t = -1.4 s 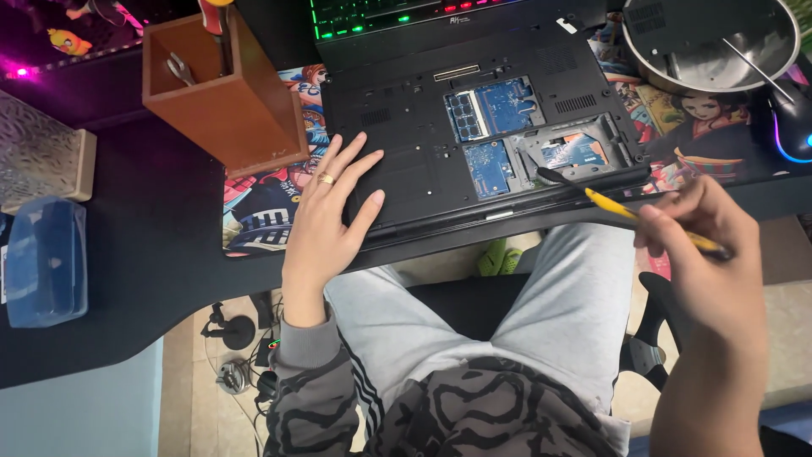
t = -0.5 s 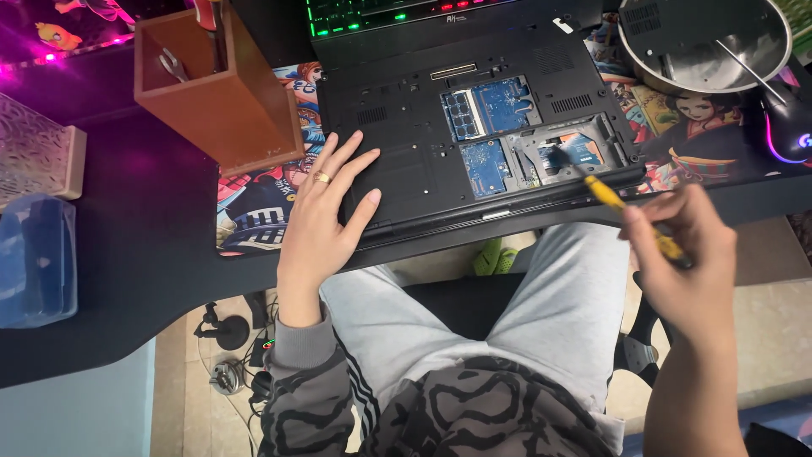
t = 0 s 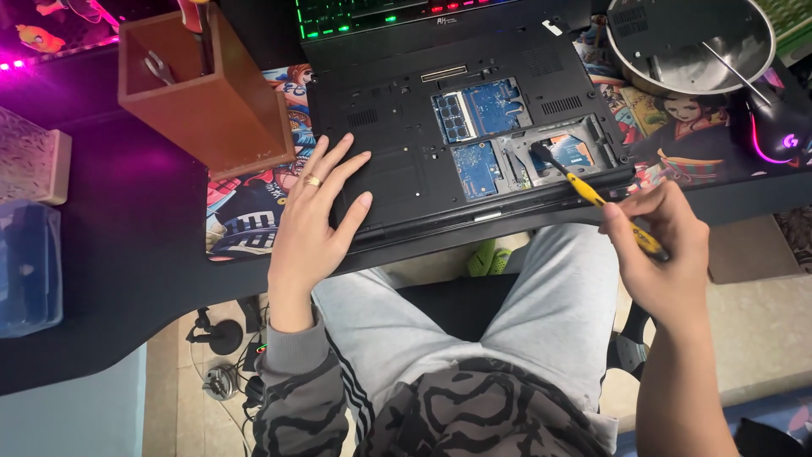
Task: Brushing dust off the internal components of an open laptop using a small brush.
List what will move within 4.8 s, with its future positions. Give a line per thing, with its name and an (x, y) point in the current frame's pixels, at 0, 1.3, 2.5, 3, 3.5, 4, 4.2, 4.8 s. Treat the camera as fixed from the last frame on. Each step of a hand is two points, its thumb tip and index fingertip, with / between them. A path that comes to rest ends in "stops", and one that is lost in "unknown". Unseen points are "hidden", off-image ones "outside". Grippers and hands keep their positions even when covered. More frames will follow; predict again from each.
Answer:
small yellow and black brush: (594, 197) (626, 130) (657, 123) (669, 148) (689, 161) (683, 171) (671, 183) (623, 196)
right hand: (612, 206)/(622, 222) (649, 129)/(654, 124) (682, 124)/(687, 116) (689, 149)/(690, 148) (714, 166)/(714, 155) (709, 170)/(710, 168) (696, 185)/(696, 188) (652, 202)/(653, 207)

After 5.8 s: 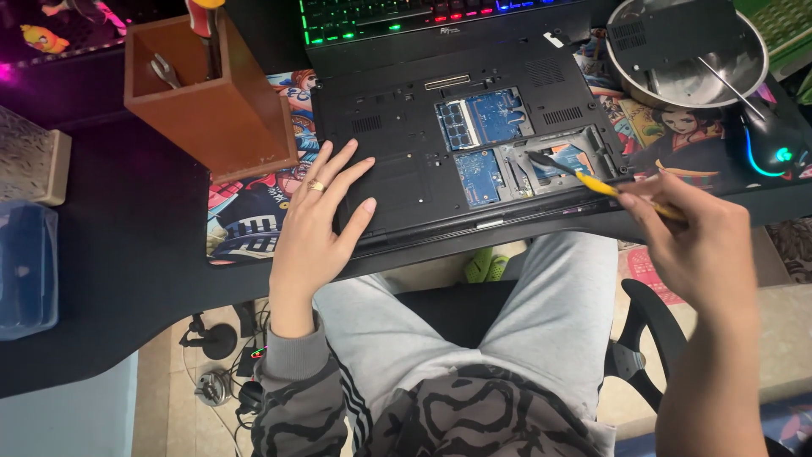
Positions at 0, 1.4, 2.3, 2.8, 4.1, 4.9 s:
small yellow and black brush: (605, 189) (595, 197) (596, 172) (601, 156) (667, 183) (604, 187)
right hand: (627, 198)/(630, 199) (618, 206)/(617, 212) (619, 180)/(617, 178) (627, 162)/(625, 156) (694, 187)/(688, 182) (621, 200)/(622, 195)

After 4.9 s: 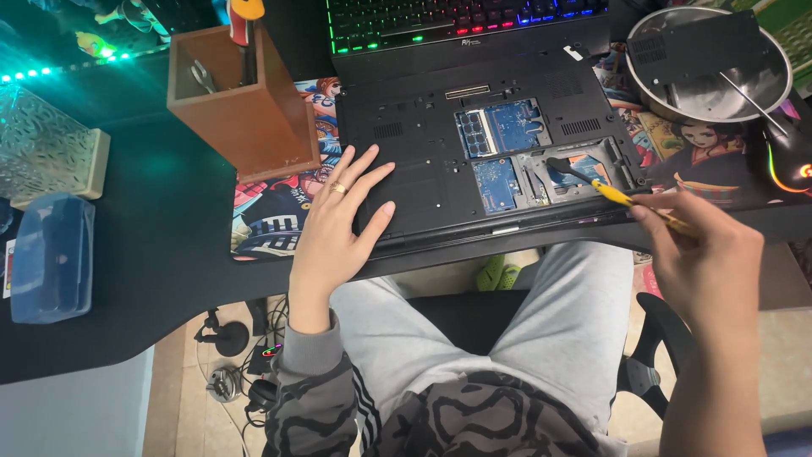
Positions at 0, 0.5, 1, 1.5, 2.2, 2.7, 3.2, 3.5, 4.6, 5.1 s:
small yellow and black brush: (620, 198) (608, 174) (623, 162) (599, 187) (602, 183) (601, 179) (614, 173) (637, 165) (576, 183) (569, 184)
right hand: (637, 211)/(638, 206) (632, 182)/(631, 174) (647, 168)/(646, 160) (618, 194)/(617, 197) (624, 192)/(625, 195) (621, 187)/(623, 193) (637, 181)/(636, 180) (664, 171)/(663, 163) (594, 187)/(582, 181) (589, 192)/(577, 178)

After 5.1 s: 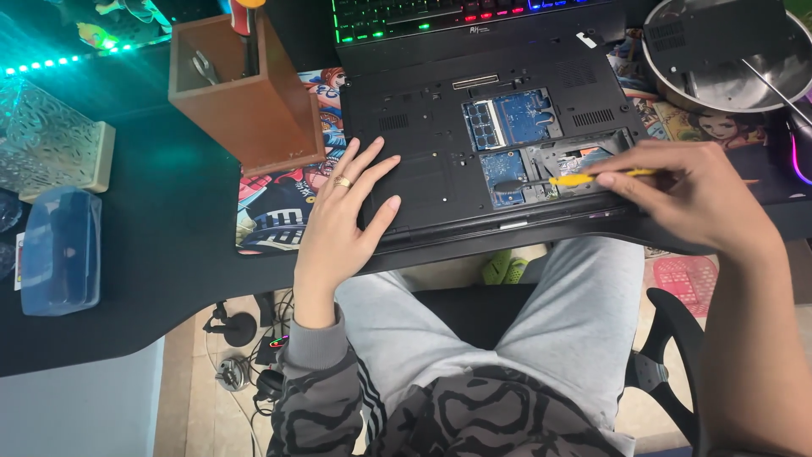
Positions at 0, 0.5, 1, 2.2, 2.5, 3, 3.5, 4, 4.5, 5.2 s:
small yellow and black brush: (580, 179) (575, 180) (567, 165) (604, 179) (612, 171) (615, 168) (577, 154) (562, 156) (574, 179) (584, 174)
right hand: (601, 187)/(588, 173) (600, 183)/(585, 175) (589, 174)/(577, 161) (629, 184)/(614, 168) (636, 176)/(620, 157) (638, 175)/(624, 157) (600, 161)/(589, 147) (583, 160)/(573, 149) (597, 183)/(585, 170) (605, 186)/(595, 170)

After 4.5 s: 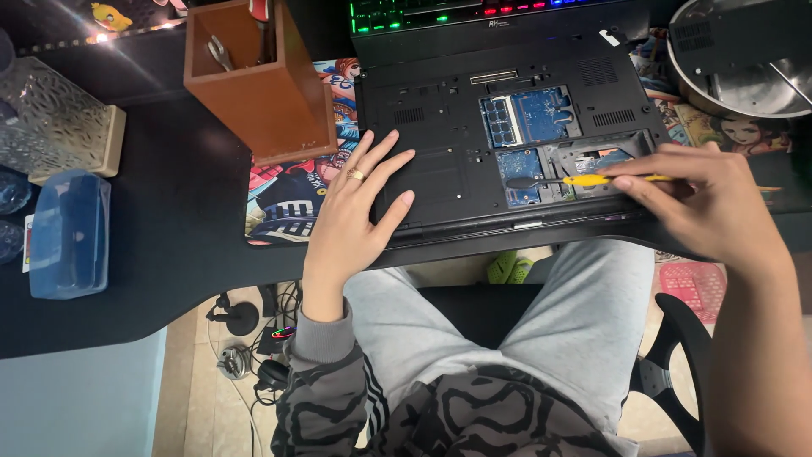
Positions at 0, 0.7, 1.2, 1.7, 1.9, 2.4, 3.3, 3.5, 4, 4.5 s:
small yellow and black brush: (593, 180) (603, 175) (586, 158) (582, 153) (607, 151) (587, 154) (576, 186) (576, 191) (582, 226) (582, 227)
right hand: (617, 185)/(605, 171) (624, 189)/(615, 172) (608, 165)/(606, 152) (604, 155)/(601, 140) (629, 155)/(630, 138) (605, 159)/(602, 144) (595, 201)/(592, 187) (595, 201)/(590, 195) (600, 243)/(598, 229) (601, 243)/(602, 230)

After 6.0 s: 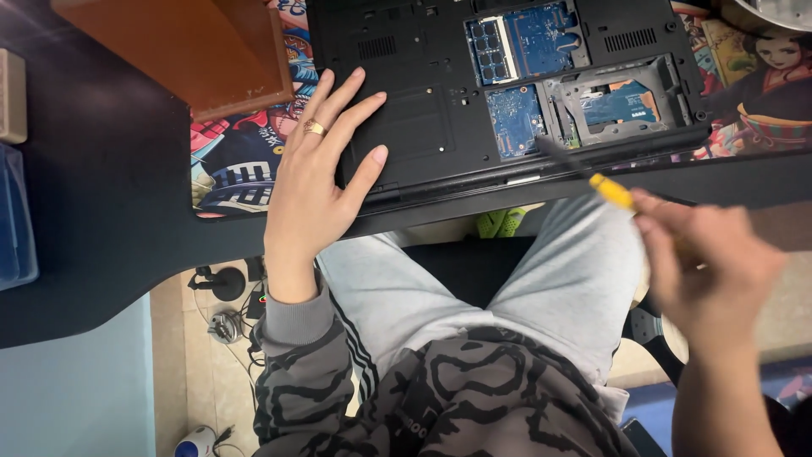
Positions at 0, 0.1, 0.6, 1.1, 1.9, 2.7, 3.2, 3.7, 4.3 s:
small yellow and black brush: (618, 194) (589, 214) (600, 215) (590, 230) (632, 159) (656, 147) (655, 146) (658, 145) (646, 153)
left hand: (381, 148)/(383, 99) (385, 146)/(384, 97) (384, 145)/(383, 97) (385, 146)/(386, 96) (382, 142)/(384, 94) (554, 132)/(560, 127) (563, 128)/(556, 103) (560, 136)/(554, 106) (559, 113)/(558, 98)
right hand: (643, 216)/(642, 205) (607, 237)/(611, 237) (612, 232)/(612, 232) (600, 245)/(602, 236) (657, 173)/(647, 167) (683, 152)/(677, 157) (683, 152)/(676, 155) (688, 152)/(674, 156) (673, 160)/(665, 165)

